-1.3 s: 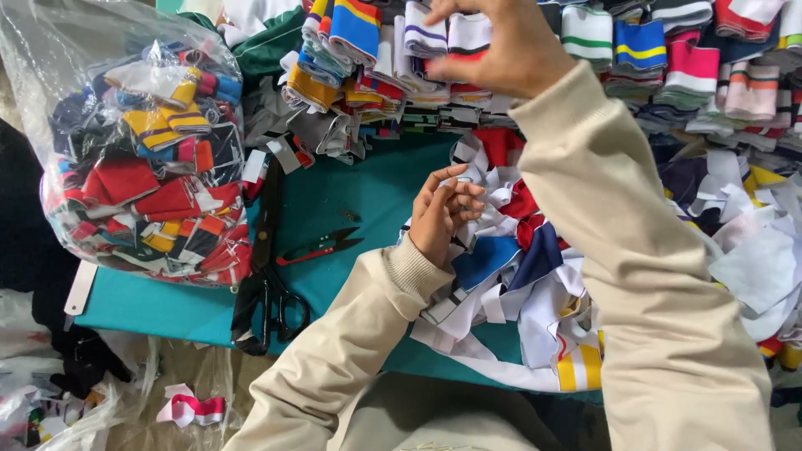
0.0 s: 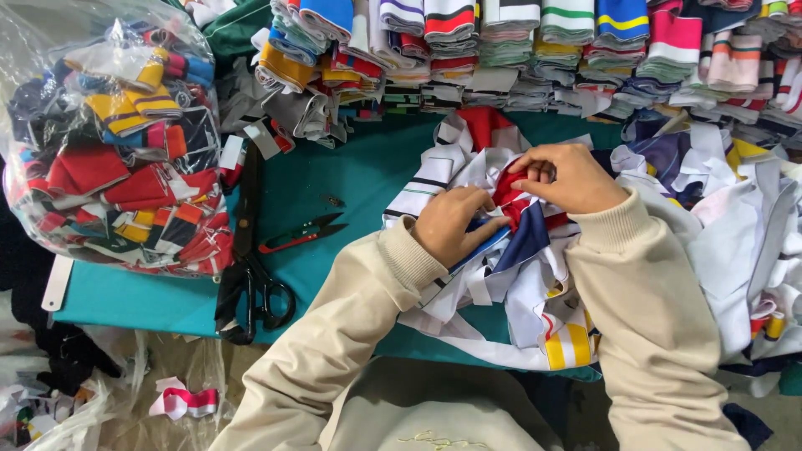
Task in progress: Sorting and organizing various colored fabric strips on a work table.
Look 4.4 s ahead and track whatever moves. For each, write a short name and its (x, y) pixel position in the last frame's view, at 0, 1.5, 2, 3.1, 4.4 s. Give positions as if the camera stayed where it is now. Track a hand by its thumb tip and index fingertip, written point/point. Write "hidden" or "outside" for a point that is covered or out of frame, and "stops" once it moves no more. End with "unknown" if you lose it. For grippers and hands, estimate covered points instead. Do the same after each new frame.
blue and white fabric strip: (489, 234) (528, 169) (491, 148) (507, 151) (485, 152)
left hand: (506, 223)/(494, 211) (508, 220)/(511, 219) (453, 164)/(442, 170) (513, 215)/(511, 216) (512, 216)/(506, 208)
right hand: (518, 183)/(516, 173) (553, 140)/(555, 140) (531, 137)/(526, 146) (539, 150)/(522, 127) (518, 163)/(521, 162)

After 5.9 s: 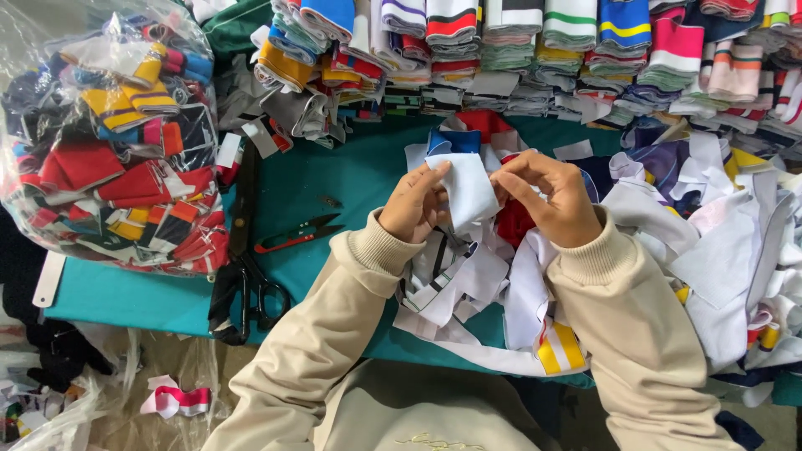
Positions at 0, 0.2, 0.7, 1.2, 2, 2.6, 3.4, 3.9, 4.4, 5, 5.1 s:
left hand: (448, 163)/(459, 165) (448, 166)/(460, 169) (449, 168)/(462, 172) (447, 166)/(463, 168) (454, 170)/(466, 161) (461, 179)/(461, 150) (457, 168)/(471, 160) (478, 191)/(488, 168) (457, 174)/(466, 158) (456, 175)/(468, 165) (455, 177)/(467, 169)
right hand: (496, 177)/(493, 181) (498, 180)/(494, 163) (474, 230)/(462, 214) (488, 205)/(470, 206) (488, 190)/(489, 188) (498, 184)/(497, 172) (493, 203)/(486, 201) (490, 186)/(493, 177) (504, 180)/(496, 178) (494, 205)/(486, 203) (495, 198)/(488, 194)

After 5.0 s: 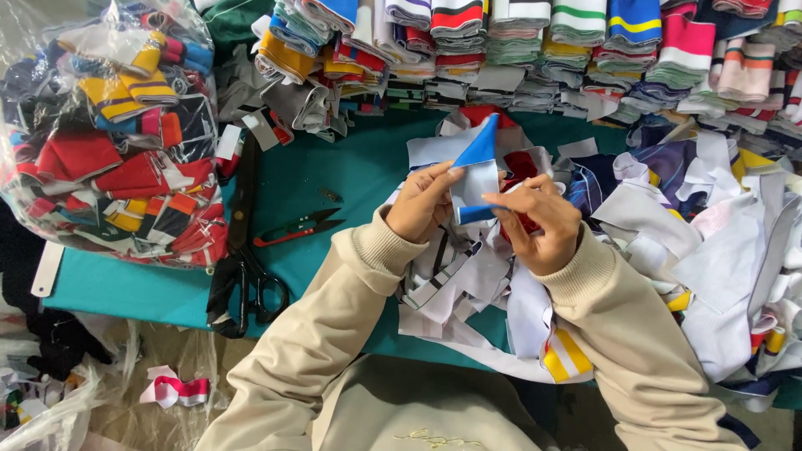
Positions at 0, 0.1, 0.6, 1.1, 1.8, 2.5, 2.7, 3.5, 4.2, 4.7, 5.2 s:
blue and white fabric strip: (475, 184) (475, 186) (480, 184) (475, 232) (504, 177) (453, 170) (460, 170) (456, 168) (474, 177) (478, 185) (481, 188)
left hand: (458, 171)/(471, 161) (458, 174)/(470, 165) (472, 183)/(484, 169) (464, 218)/(480, 229) (455, 184)/(467, 177) (441, 156)/(454, 133) (451, 159)/(463, 138) (450, 156)/(456, 136) (465, 176)/(473, 153) (469, 180)/(481, 160) (468, 177)/(483, 166)
right hand: (497, 204)/(489, 201) (498, 196)/(491, 192) (530, 175)/(525, 151) (472, 232)/(468, 189) (639, 165)/(576, 138) (587, 176)/(559, 141) (547, 161)/(534, 137) (561, 162)/(579, 122) (490, 205)/(473, 207) (490, 203)/(481, 209) (493, 194)/(492, 186)

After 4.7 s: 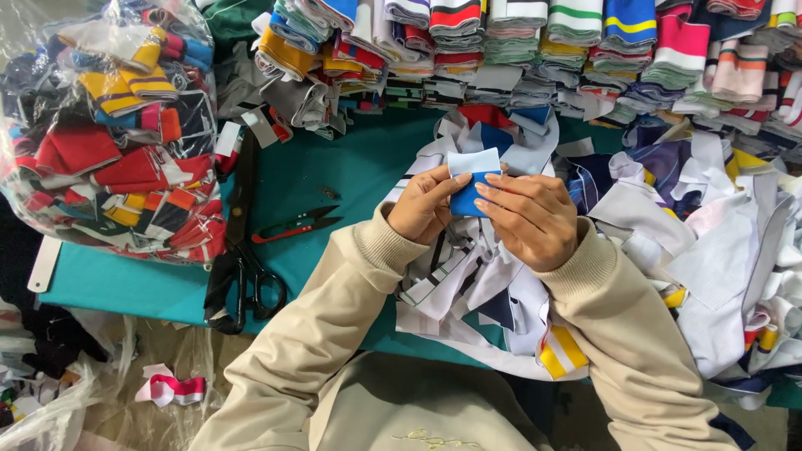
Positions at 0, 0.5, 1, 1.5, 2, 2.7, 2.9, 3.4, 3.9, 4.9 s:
blue and white fabric strip: (474, 182) (477, 185) (459, 164) (462, 168) (472, 178) (481, 177) (463, 165) (456, 164) (467, 172) (473, 176)
left hand: (465, 178)/(477, 159) (464, 174)/(479, 164) (445, 163)/(450, 147) (450, 169)/(453, 148) (464, 166)/(479, 151) (471, 176)/(477, 149) (447, 165)/(453, 144) (443, 164)/(445, 145) (458, 171)/(464, 150) (475, 181)/(484, 158)
right hand: (485, 199)/(476, 204) (488, 191)/(488, 183) (477, 194)/(506, 139) (470, 195)/(486, 151) (491, 196)/(476, 192) (494, 185)/(493, 167) (493, 188)/(511, 146) (465, 206)/(476, 153) (488, 193)/(465, 185) (488, 190)/(489, 165)

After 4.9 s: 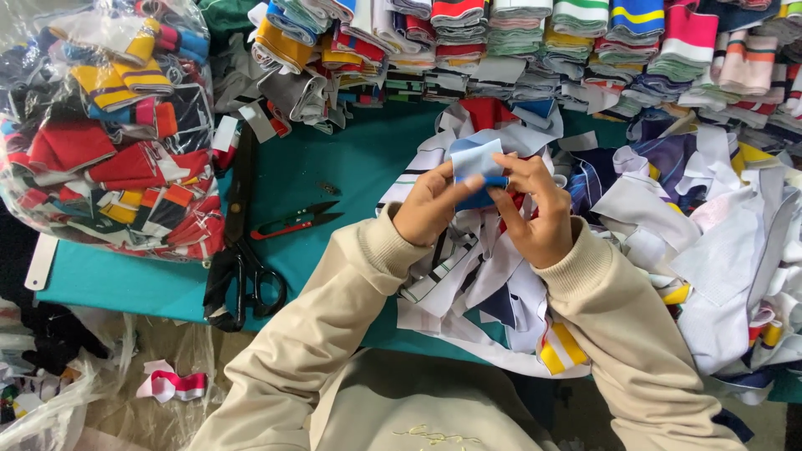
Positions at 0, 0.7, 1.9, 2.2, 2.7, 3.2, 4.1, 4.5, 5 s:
blue and white fabric strip: (476, 170) (458, 170) (480, 175) (480, 172) (465, 168) (473, 172) (476, 161) (472, 160) (474, 186)
left hand: (478, 176)/(486, 152) (454, 158)/(457, 149) (462, 166)/(475, 152) (472, 170)/(477, 150) (455, 156)/(461, 148) (461, 165)/(470, 154) (461, 164)/(463, 143) (457, 161)/(455, 138) (461, 164)/(476, 160)
right hand: (492, 185)/(492, 159) (474, 194)/(482, 156) (502, 180)/(493, 165) (502, 179)/(507, 154) (473, 194)/(477, 157) (484, 195)/(476, 187) (508, 181)/(533, 137) (477, 194)/(488, 154) (486, 200)/(467, 203)

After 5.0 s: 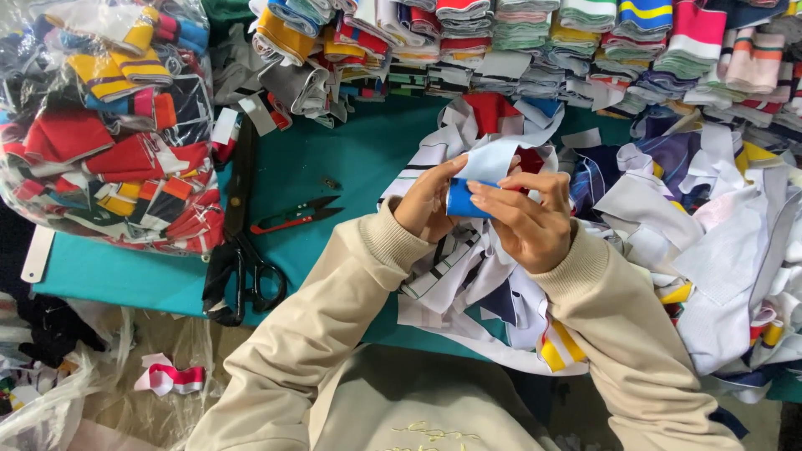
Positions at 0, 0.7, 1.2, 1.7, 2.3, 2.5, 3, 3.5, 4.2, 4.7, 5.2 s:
blue and white fabric strip: (477, 183) (490, 166) (482, 169) (478, 172) (484, 155) (476, 156) (482, 165) (491, 167) (476, 161) (482, 173) (489, 174)
left hand: (465, 160)/(479, 156) (485, 180)/(489, 149) (480, 170)/(477, 145) (462, 160)/(473, 136) (463, 166)/(463, 129) (453, 162)/(450, 124) (462, 164)/(467, 123) (459, 160)/(477, 132) (463, 162)/(453, 118) (470, 168)/(466, 121) (489, 177)/(489, 135)
right hand: (489, 198)/(470, 200) (500, 181)/(509, 158) (497, 180)/(490, 158) (492, 195)/(472, 186) (510, 174)/(523, 141) (483, 193)/(506, 139) (505, 183)/(481, 173) (508, 179)/(498, 166) (477, 197)/(507, 141) (499, 188)/(481, 180) (502, 181)/(501, 158)

